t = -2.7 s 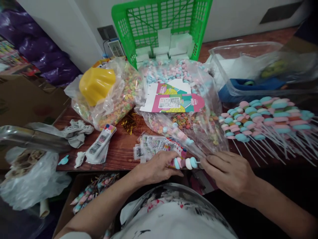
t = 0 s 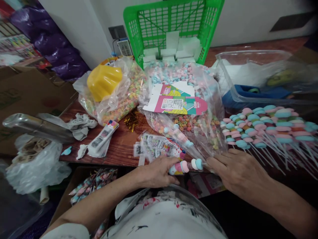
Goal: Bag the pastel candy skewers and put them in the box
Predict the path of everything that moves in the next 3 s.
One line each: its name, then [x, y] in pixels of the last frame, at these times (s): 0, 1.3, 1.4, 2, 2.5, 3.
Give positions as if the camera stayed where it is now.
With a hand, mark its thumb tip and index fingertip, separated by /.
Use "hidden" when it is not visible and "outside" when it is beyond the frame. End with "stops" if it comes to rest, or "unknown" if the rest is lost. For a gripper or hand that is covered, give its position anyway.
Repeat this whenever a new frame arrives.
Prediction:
pastel candy skewer: [183, 167] [180, 178] [180, 176] [174, 169] [175, 175] hidden
clear printed candy bag: [174, 169] [176, 178] [177, 176] [174, 170] [176, 175] [180, 172]
left hand: [181, 186]/[180, 173] [181, 212]/[184, 191] [187, 210]/[182, 189] [182, 180]/[181, 175] [188, 191]/[185, 180] [184, 169]/[178, 182]
right hand: [216, 164]/[209, 169] [209, 174]/[200, 172] [208, 174]/[197, 172] [209, 174]/[198, 176] [195, 175]/[185, 179] [194, 166]/[189, 173]

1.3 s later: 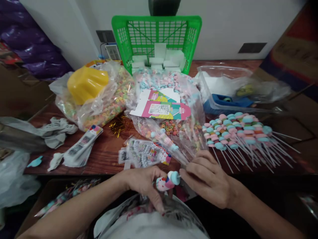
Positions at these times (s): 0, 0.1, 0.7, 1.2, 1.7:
pastel candy skewer: [163, 183] [163, 181] [158, 175] [160, 180] hidden
clear printed candy bag: [160, 184] [161, 181] [158, 176] [160, 180] [164, 177]
left hand: [162, 218]/[167, 196] [168, 215]/[165, 194] [166, 185]/[166, 180] [171, 196]/[169, 185] [167, 173]/[162, 188]
right hand: [189, 176]/[181, 176] [188, 176]/[179, 176] [190, 177]/[180, 180] [178, 179]/[169, 183] [177, 170]/[172, 177]

